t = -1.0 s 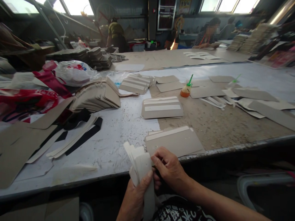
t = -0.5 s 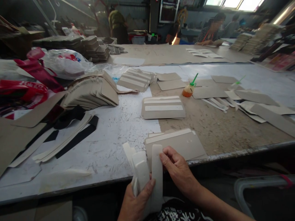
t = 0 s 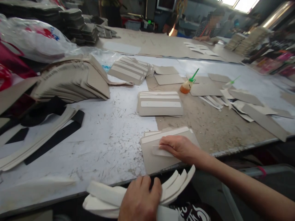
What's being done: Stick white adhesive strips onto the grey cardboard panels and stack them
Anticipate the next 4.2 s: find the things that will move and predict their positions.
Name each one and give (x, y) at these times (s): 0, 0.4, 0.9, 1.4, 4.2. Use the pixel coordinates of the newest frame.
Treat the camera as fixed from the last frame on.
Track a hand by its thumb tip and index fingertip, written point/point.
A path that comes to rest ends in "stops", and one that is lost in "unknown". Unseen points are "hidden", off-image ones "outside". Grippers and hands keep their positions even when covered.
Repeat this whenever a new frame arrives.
bundle of white strips: (136, 198) (139, 184) (138, 184) (138, 184) hidden
white adhesive strip: (173, 154) (170, 147) (169, 146) stops
left hand: (151, 193)/(158, 180) (155, 175)/(157, 169) stops
right hand: (161, 146)/(164, 150) (155, 147)/(155, 146) (155, 147)/(153, 146) (155, 147)/(153, 146) (190, 135)/(190, 133)

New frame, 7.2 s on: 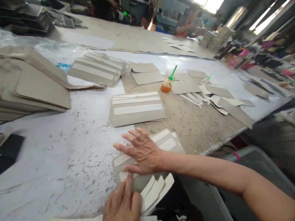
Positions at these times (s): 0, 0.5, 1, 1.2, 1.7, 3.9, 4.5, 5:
bundle of white strips: hidden hidden (141, 197) (140, 202) (118, 196) outside outside outside
white adhesive strip: (147, 160) (146, 158) (148, 158) (150, 158) (151, 162) hidden hidden (112, 169)
grey cardboard panel: (148, 162) (148, 162) (150, 161) (152, 161) (154, 168) (120, 207) (118, 206) (111, 170)
right hand: (126, 171)/(118, 146) (170, 140)/(168, 138) (179, 141)/(180, 139) (182, 144)/(179, 143) (189, 151)/(182, 150) outside outside/(135, 208) (173, 175)/(159, 168)

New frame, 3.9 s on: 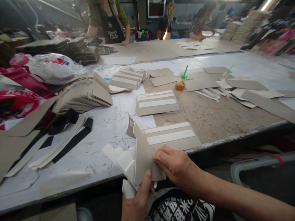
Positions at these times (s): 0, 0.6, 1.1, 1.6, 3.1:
bundle of white strips: (127, 167) (126, 166) (94, 160) (88, 155) (119, 128)
white adhesive strip: hidden hidden (139, 133) (143, 132) (155, 103)
grey cardboard panel: (145, 153) (144, 152) (139, 133) (143, 134) (156, 106)
left hand: (151, 171)/(150, 184) (152, 163)/(151, 179) (118, 149)/(114, 149) (112, 155)/(108, 162) (129, 121)/(128, 121)
right hand: (158, 161)/(157, 167) (164, 170)/(154, 149) (175, 127)/(168, 129) (181, 126)/(174, 126) (182, 106)/(181, 109)

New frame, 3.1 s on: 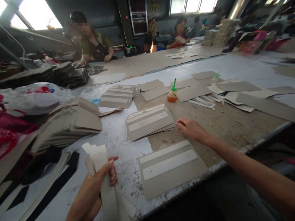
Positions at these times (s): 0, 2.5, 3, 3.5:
bundle of white strips: (102, 175) hidden hidden outside
grey cardboard panel: (19, 146) outside (95, 129) (166, 172)
right hand: (177, 125)/(176, 127) outside (65, 134)/(77, 123) (158, 191)/(150, 189)

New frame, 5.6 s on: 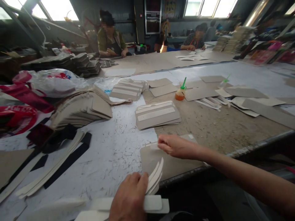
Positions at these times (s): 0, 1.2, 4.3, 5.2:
bundle of white strips: (131, 201) (126, 178) hidden (123, 180)
white adhesive strip: (171, 146) (167, 143) (162, 144) (170, 145)
left hand: (138, 192)/(148, 176) (142, 168)/(148, 159) unknown
right hand: (161, 145)/(162, 148) (147, 148)/(151, 149) (178, 138)/(173, 130) (143, 145)/(137, 137)

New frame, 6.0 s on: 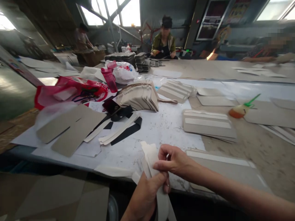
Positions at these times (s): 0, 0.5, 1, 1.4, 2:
bundle of white strips: (152, 172) (175, 179) (201, 194) (187, 193) (188, 193)
white adhesive strip: (159, 184) (190, 198) (261, 208) (229, 177) (221, 169)
left hand: (167, 170)/(165, 182) (194, 186)/(190, 187) (224, 203)/(219, 209) (199, 188)/(207, 179) (198, 185)/(207, 177)
right hand: (155, 164)/(163, 163) (192, 171)/(190, 181) (243, 165)/(238, 173) (215, 164)/(212, 166) (205, 167)/(204, 166)

